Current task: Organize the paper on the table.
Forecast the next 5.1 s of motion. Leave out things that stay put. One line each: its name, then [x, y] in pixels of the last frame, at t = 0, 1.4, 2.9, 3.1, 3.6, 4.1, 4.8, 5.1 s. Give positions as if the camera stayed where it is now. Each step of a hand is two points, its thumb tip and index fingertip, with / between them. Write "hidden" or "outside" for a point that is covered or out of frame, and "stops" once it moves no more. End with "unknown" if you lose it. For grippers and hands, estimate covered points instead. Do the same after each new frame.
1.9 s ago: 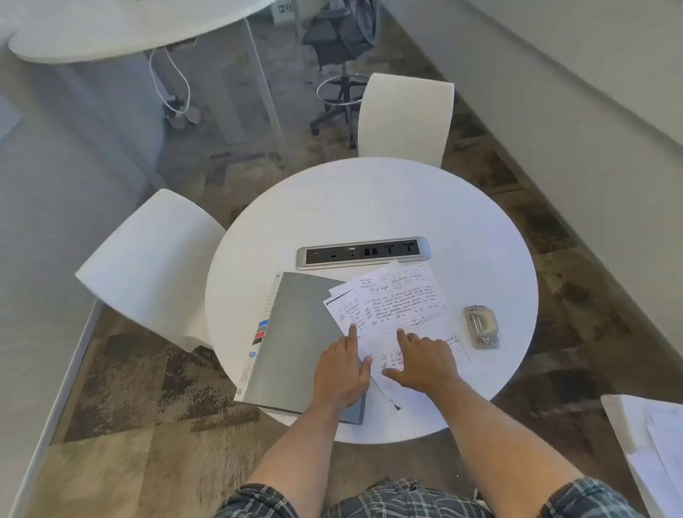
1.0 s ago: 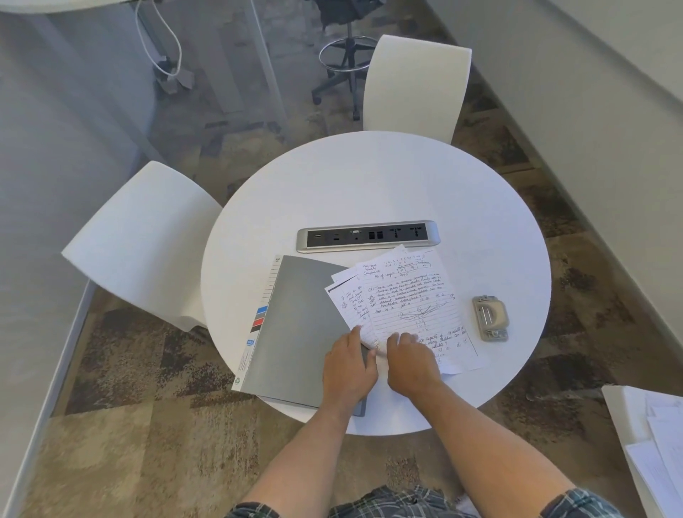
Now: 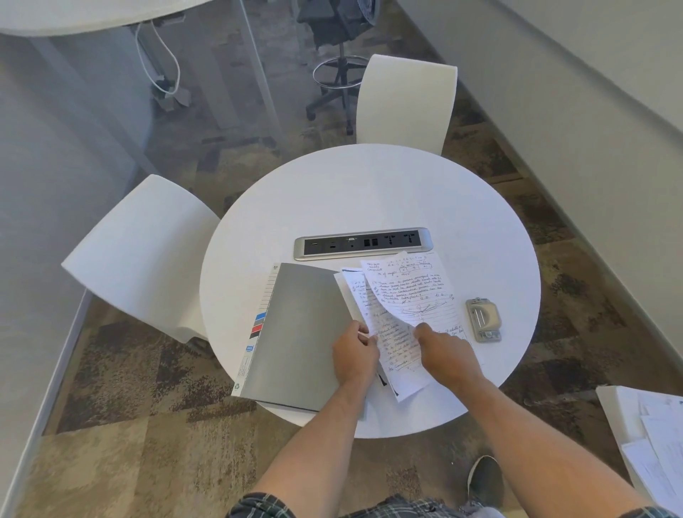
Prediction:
stack of handwritten papers: [403, 317] [401, 305] [420, 309] [420, 322] [410, 337] [407, 339] [396, 332] [396, 333]
left hand: [374, 338]/[371, 337] [387, 332]/[386, 332] [392, 324]/[387, 317] [389, 336]/[386, 328] [387, 331]/[382, 328] [364, 337]/[366, 339] [350, 334]/[355, 336] [350, 334]/[354, 335]
right hand: [425, 340]/[422, 337] [400, 354]/[404, 339] [438, 323]/[444, 296] [437, 335]/[443, 306] [436, 337]/[440, 326] [441, 339]/[439, 331] [484, 312]/[503, 298] [491, 317]/[492, 300]

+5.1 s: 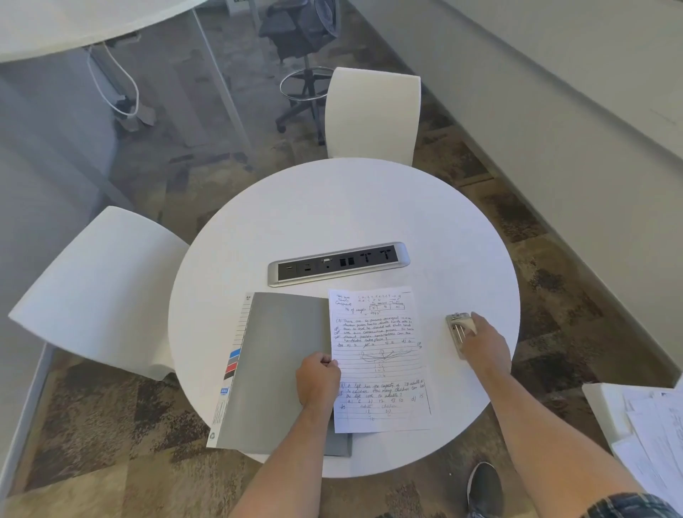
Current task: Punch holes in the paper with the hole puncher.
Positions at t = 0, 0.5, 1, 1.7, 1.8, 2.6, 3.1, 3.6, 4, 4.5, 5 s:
stack of handwritten papers: [379, 359] [382, 359] [385, 352] [395, 358] stops
metal hole puncher: [461, 332] [454, 345] [447, 348] [443, 352] stops
left hand: [331, 364]/[335, 366] [338, 365]/[339, 365] [335, 366]/[339, 367] [346, 368]/[349, 368] [346, 369]/[349, 369] [344, 369]/[349, 376] [345, 366]/[346, 365] [345, 367]/[341, 367] stops
right hand: [473, 332]/[473, 314] [462, 340]/[463, 323] [456, 340]/[455, 327] [456, 343]/[449, 331] [454, 344]/[447, 332] [442, 341]/[447, 339] [441, 341]/[448, 336] [439, 341]/[446, 341] [439, 343]/[450, 349] [439, 343]/[452, 355] [440, 343]/[454, 353]

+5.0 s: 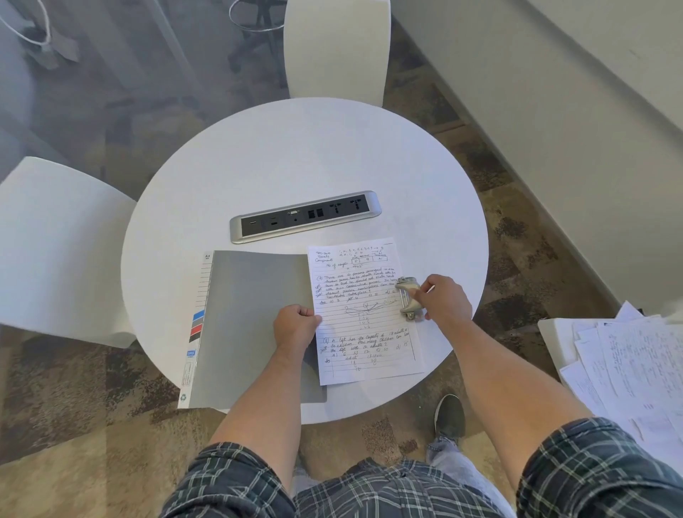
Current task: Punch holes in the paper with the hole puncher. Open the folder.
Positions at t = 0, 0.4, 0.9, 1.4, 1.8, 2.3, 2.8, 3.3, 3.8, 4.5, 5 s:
stack of handwritten papers: [363, 310] [364, 309] [364, 310] [364, 311] [362, 309] [364, 310] [363, 311] [380, 309] [388, 310] stops
metal hole puncher: [411, 298] [412, 298] [412, 298] [410, 299] [409, 298] [417, 298] [435, 286] [443, 284] stops
left hand: [318, 321]/[314, 321] [319, 320]/[311, 321] [319, 320]/[311, 322] [318, 321]/[309, 324] [319, 319]/[312, 320] [319, 320]/[312, 320] [320, 322]/[314, 321] [343, 309]/[334, 309] [258, 341]/[200, 322] [265, 415]/[217, 333] [244, 395]/[209, 348]
right hand: [412, 290]/[425, 299] [409, 289]/[427, 300] [410, 290]/[430, 306] [409, 290]/[437, 306] [409, 289]/[434, 305] [418, 287]/[430, 298] [443, 277]/[456, 287] [385, 326]/[381, 306] [324, 331]/[330, 310] [311, 344]/[321, 312] [313, 324]/[323, 306]

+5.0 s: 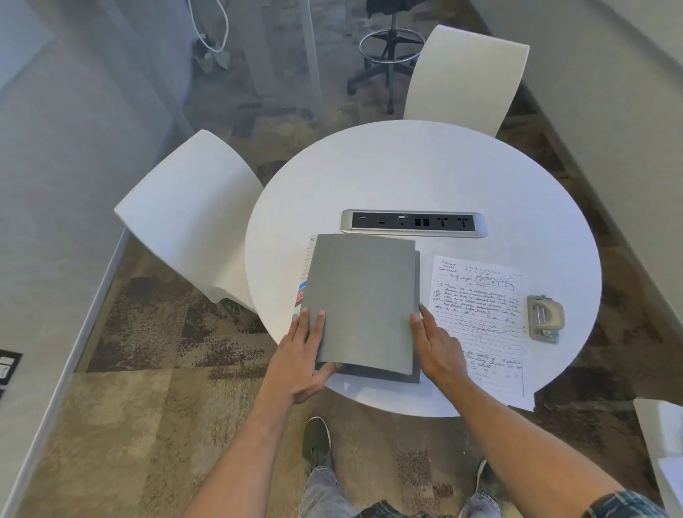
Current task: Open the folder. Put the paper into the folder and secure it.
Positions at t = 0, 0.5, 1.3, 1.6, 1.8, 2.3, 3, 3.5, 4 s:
stack of handwritten papers: [479, 328] [479, 328] [479, 328] [479, 328] [479, 328] [479, 328] [478, 332] [505, 304] [409, 327]
gray ring binder folder: [360, 305] [306, 312] [303, 311] [303, 312] [303, 312] [303, 311] [304, 310] [303, 310] [308, 312]
left hand: [339, 360]/[319, 310] [228, 347]/[250, 349] [281, 343]/[280, 298] [313, 338]/[307, 311] [317, 337]/[311, 313] [317, 338]/[311, 320] [317, 338]/[311, 323] [317, 338]/[311, 322] [324, 337]/[316, 321]
right hand: [417, 315]/[420, 304] [393, 339]/[411, 321] [384, 343]/[347, 312] [375, 349]/[345, 315] [344, 345]/[333, 312] [436, 287]/[430, 261] [452, 300]/[466, 277] [476, 258]/[465, 252] [392, 277]/[386, 266]

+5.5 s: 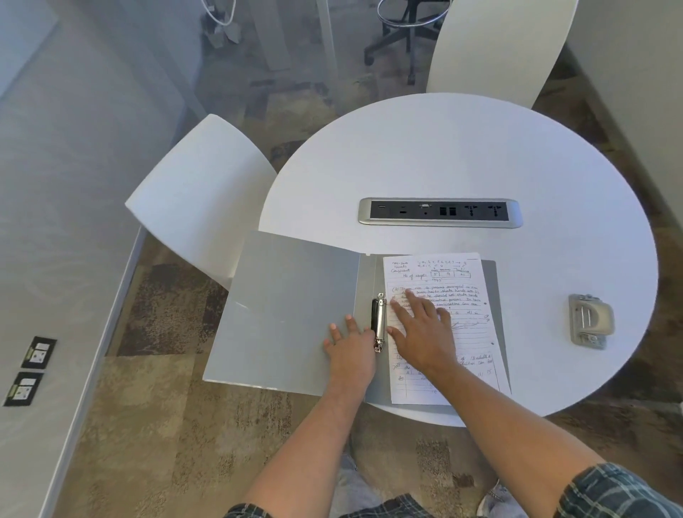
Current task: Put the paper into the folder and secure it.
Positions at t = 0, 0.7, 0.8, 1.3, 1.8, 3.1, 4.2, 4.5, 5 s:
stack of handwritten papers: [442, 327] [444, 330] [444, 330] [444, 330] [442, 331] [423, 316] [422, 307] [421, 326] [435, 337]
left hand: [358, 346]/[364, 332] [372, 354]/[377, 341] [372, 355]/[377, 342] [377, 366]/[370, 341] [383, 370]/[370, 324] [377, 284]/[384, 301] [435, 308]/[438, 295] [379, 305]/[366, 288] [385, 303]/[380, 302]
right hand: [391, 326]/[393, 301] [385, 362]/[384, 352] [386, 361]/[385, 351] [384, 356]/[387, 342] [451, 335]/[499, 328] [451, 310]/[451, 300] [444, 318]/[425, 296] [451, 337]/[442, 316] [472, 348]/[467, 334]

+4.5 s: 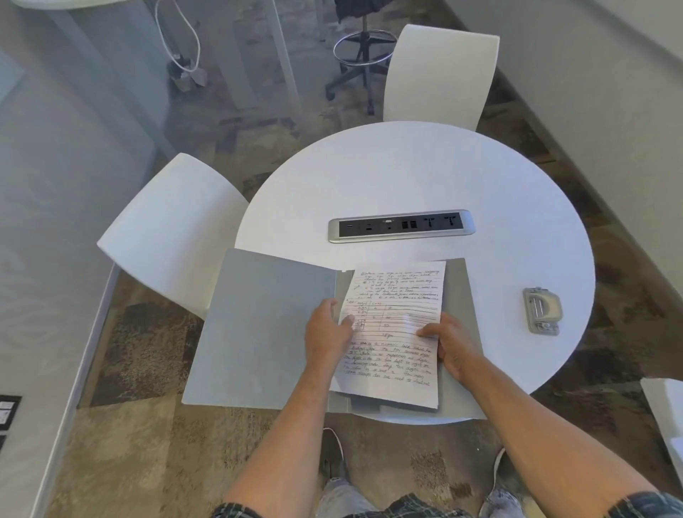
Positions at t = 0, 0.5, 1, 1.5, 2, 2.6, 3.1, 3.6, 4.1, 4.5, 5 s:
stack of handwritten papers: [392, 331] [406, 340] [414, 339] [415, 337] [415, 336] [416, 338] [414, 343] [417, 346] [418, 342] [413, 338] [413, 337]
left hand: [351, 315]/[338, 301] [358, 313]/[353, 313] [364, 318]/[361, 312] [368, 318]/[362, 315] [365, 350]/[354, 336] [361, 348]/[359, 353] [358, 356]/[356, 354] [359, 358]/[354, 355] [362, 356]/[359, 349] [362, 353]/[365, 353] [354, 357]/[356, 355]
right hand: [420, 338]/[410, 319] [441, 347]/[435, 334] [437, 337]/[443, 332] [441, 335]/[448, 331] [442, 332]/[451, 327] [443, 333]/[452, 329] [442, 336]/[453, 331] [446, 334]/[455, 330] [451, 333]/[467, 314] [452, 336]/[459, 318] [451, 337]/[455, 320]

